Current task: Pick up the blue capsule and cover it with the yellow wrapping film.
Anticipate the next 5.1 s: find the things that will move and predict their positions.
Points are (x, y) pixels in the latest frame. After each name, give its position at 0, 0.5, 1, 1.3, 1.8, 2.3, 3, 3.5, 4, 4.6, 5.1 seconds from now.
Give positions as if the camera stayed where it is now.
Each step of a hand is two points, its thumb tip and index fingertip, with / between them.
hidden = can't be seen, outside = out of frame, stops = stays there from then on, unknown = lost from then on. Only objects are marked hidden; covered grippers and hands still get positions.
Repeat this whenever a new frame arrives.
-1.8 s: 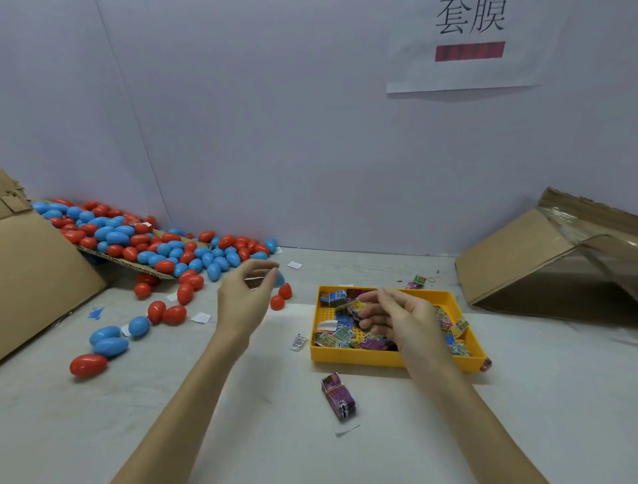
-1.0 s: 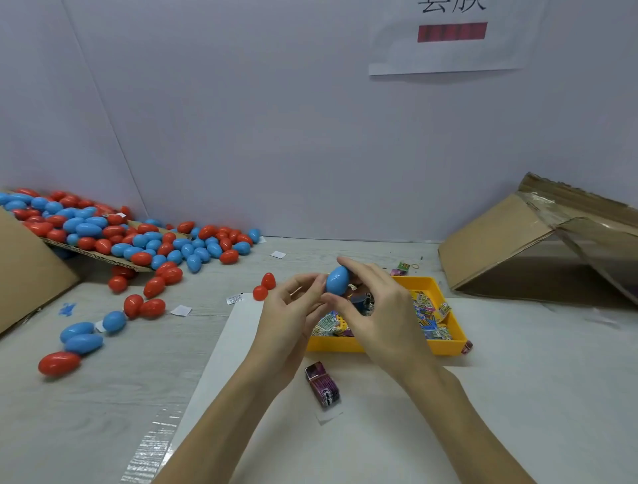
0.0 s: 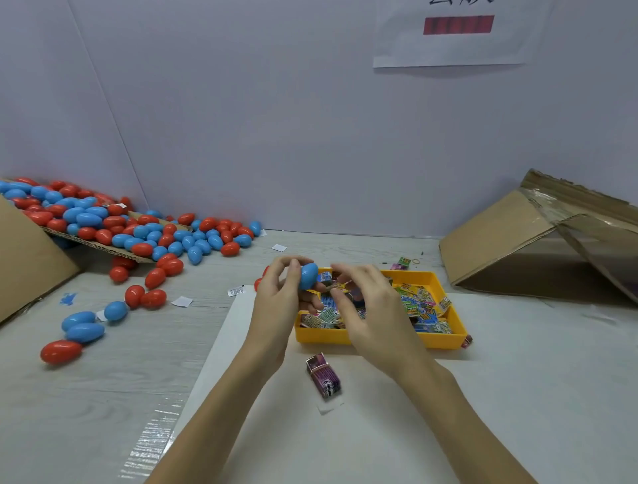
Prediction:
blue plastic capsule: (309, 275) (295, 271) (294, 272) (297, 273) (304, 288) (305, 290) (306, 290) (319, 283) (335, 284) (330, 281) (330, 275)
yellow printed wrapping film: hidden (318, 313) (337, 308) (337, 302) (341, 284) (338, 286) (346, 286) (350, 279) (355, 278) (344, 277) (344, 275)
left hand: (295, 261)/(312, 263) (302, 265)/(306, 263) (302, 264)/(305, 264) (301, 261)/(306, 264) (319, 278)/(332, 276) (330, 273)/(333, 283) (334, 279)/(333, 282) (314, 280)/(333, 261) (338, 288)/(340, 270) (336, 290)/(329, 269) (331, 277)/(333, 255)
right hand: (333, 290)/(332, 262) (319, 309)/(313, 323) (340, 296)/(337, 294) (346, 285)/(340, 287) (352, 280)/(352, 278) (339, 290)/(339, 278) (338, 283)/(340, 276) (353, 273)/(353, 285) (359, 271)/(355, 279) (346, 276)/(339, 277) (349, 272)/(348, 266)

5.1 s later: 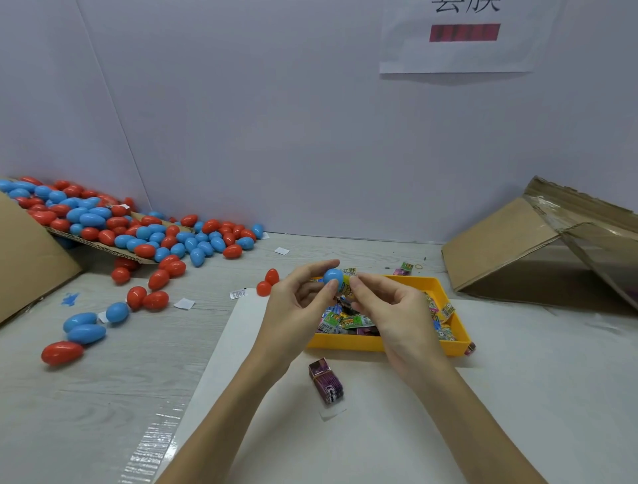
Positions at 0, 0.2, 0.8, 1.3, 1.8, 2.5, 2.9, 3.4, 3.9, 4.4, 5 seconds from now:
blue plastic capsule: (334, 279) (333, 279) (333, 278) (336, 272) (343, 293) (335, 282) (337, 276) (339, 279) (337, 285) (343, 278) (342, 279)
yellow printed wrapping film: (348, 279) (347, 276) (346, 276) (343, 287) (343, 295) (335, 281) (338, 276) (343, 278) (340, 282) (343, 277) (345, 278)
left hand: (335, 282)/(337, 260) (334, 281)/(337, 260) (333, 281)/(336, 258) (339, 281)/(338, 252) (337, 281)/(342, 269) (325, 267)/(337, 258) (336, 287)/(334, 261) (344, 290)/(336, 262) (344, 296)/(335, 260) (329, 294)/(331, 266) (346, 289)/(341, 264)
right hand: (353, 277)/(352, 271) (355, 277)/(356, 265) (352, 278)/(353, 266) (346, 275)/(326, 275) (341, 275)/(318, 285) (345, 278)/(327, 277) (353, 280)/(349, 267) (359, 274)/(349, 277) (348, 275)/(343, 274) (331, 286)/(345, 272) (360, 271)/(351, 276)

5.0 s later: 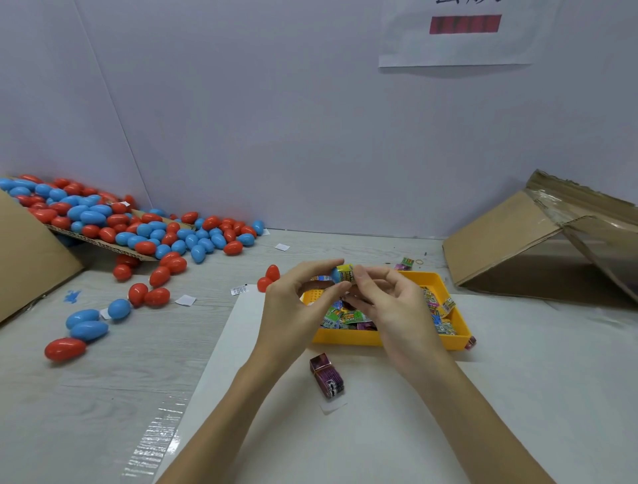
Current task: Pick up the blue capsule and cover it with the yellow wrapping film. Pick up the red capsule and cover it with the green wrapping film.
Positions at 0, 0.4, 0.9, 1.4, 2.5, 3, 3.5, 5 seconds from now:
blue plastic capsule: (342, 274) (343, 283) (387, 246) (588, 211) hidden hidden hidden hidden
yellow printed wrapping film: (345, 273) (347, 280) (388, 246) (581, 210) hidden hidden hidden hidden
red plastic capsule: hidden hidden hidden hidden hidden (272, 248) (338, 279) (338, 276)
left hand: (346, 284)/(341, 259) (349, 289)/(347, 262) (308, 260)/(324, 259) (306, 262)/(324, 283) (255, 244)/(252, 239) (276, 243)/(268, 236) (326, 276)/(334, 265) (334, 281)/(333, 256)
right hand: (360, 266)/(352, 272) (358, 264)/(352, 272) (389, 254)/(385, 250) (545, 201)/(521, 192) (373, 272)/(359, 288) (366, 275)/(358, 283) (337, 292)/(340, 267) (344, 280)/(342, 270)

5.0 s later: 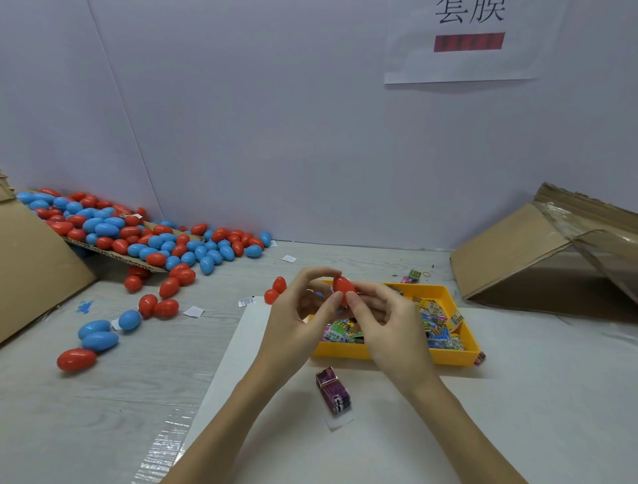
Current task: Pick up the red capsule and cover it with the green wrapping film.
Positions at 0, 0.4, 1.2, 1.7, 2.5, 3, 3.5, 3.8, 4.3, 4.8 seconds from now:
red plastic capsule: (344, 289) (317, 286) (301, 303) (314, 312) (310, 309) (329, 298) (335, 300) stops
green printed wrapping film: hidden hidden (358, 302) (351, 307) (341, 303) (354, 302) (354, 309) (361, 299) (355, 302) (348, 294)
left hand: (340, 294)/(339, 270) (322, 285)/(328, 273) (320, 282)/(317, 309) (351, 304)/(340, 311) (336, 304)/(337, 302) (328, 294)/(335, 267) (341, 301)/(337, 288) (335, 298)/(333, 284) (337, 299)/(340, 284) (335, 294)/(338, 280)
right hand: (350, 293)/(348, 284) (355, 295)/(344, 295) (351, 309)/(351, 290) (345, 319)/(354, 312) (343, 307)/(341, 279) (358, 293)/(354, 301) (361, 290)/(350, 299) (365, 290)/(356, 298) (363, 289)/(349, 300) (350, 298)/(351, 281)

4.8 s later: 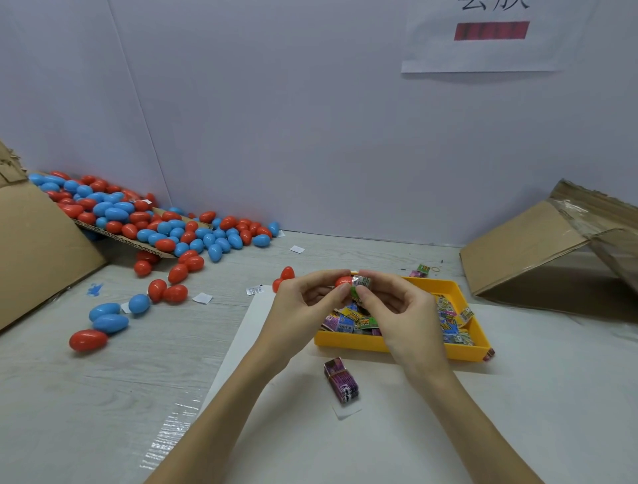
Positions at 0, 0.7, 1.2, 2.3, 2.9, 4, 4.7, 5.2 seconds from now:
red plastic capsule: (346, 285) (347, 287) (353, 280) (355, 285) (352, 289) (358, 287) (358, 288) (509, 201)
green printed wrapping film: (360, 285) (361, 283) (361, 287) (358, 287) (351, 287) (355, 286) (358, 288) (509, 202)
left hand: (346, 285)/(350, 270) (348, 285)/(352, 264) (359, 293)/(356, 258) (350, 288)/(352, 268) (345, 276)/(354, 266) (341, 275)/(350, 265) (345, 293)/(344, 276) (316, 265)/(330, 263)
right hand: (361, 289)/(362, 272) (363, 286)/(361, 277) (365, 282)/(349, 281) (360, 276)/(338, 281) (360, 279)/(337, 284) (350, 296)/(359, 280) (359, 296)/(352, 283) (502, 211)/(486, 200)

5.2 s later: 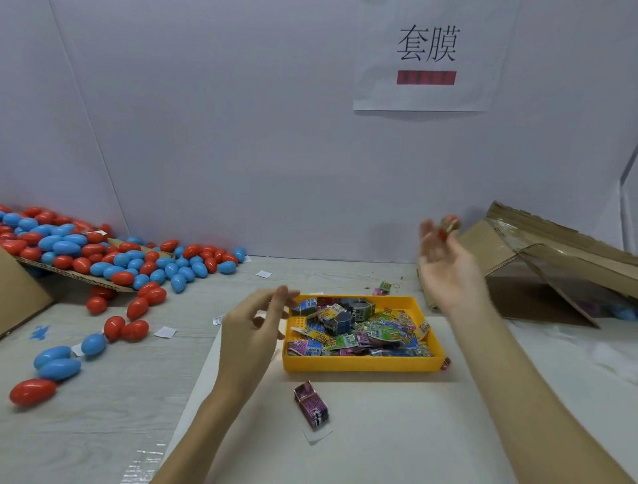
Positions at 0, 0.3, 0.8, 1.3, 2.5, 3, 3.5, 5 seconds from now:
red plastic capsule: (450, 225) (543, 237) hidden hidden hidden hidden hidden hidden
green printed wrapping film: (450, 226) (544, 237) hidden hidden hidden hidden hidden hidden
red plastic capsule: (114, 328) (114, 328) (151, 319) (184, 310) (312, 315) (302, 316) (265, 305) (283, 321)
left hand: (281, 293)/(294, 290) (273, 292)/(288, 303) (168, 317)/(143, 300) (196, 308)/(186, 285) (304, 321)/(315, 294) (306, 312)/(306, 302) (264, 296)/(269, 292) (307, 316)/(306, 313)
right hand: (444, 234)/(431, 224) (439, 245)/(427, 235) (334, 309)/(319, 315) (336, 308)/(323, 314) (306, 320)/(314, 295) (301, 329)/(309, 294) (298, 342)/(294, 349) (334, 300)/(332, 303)

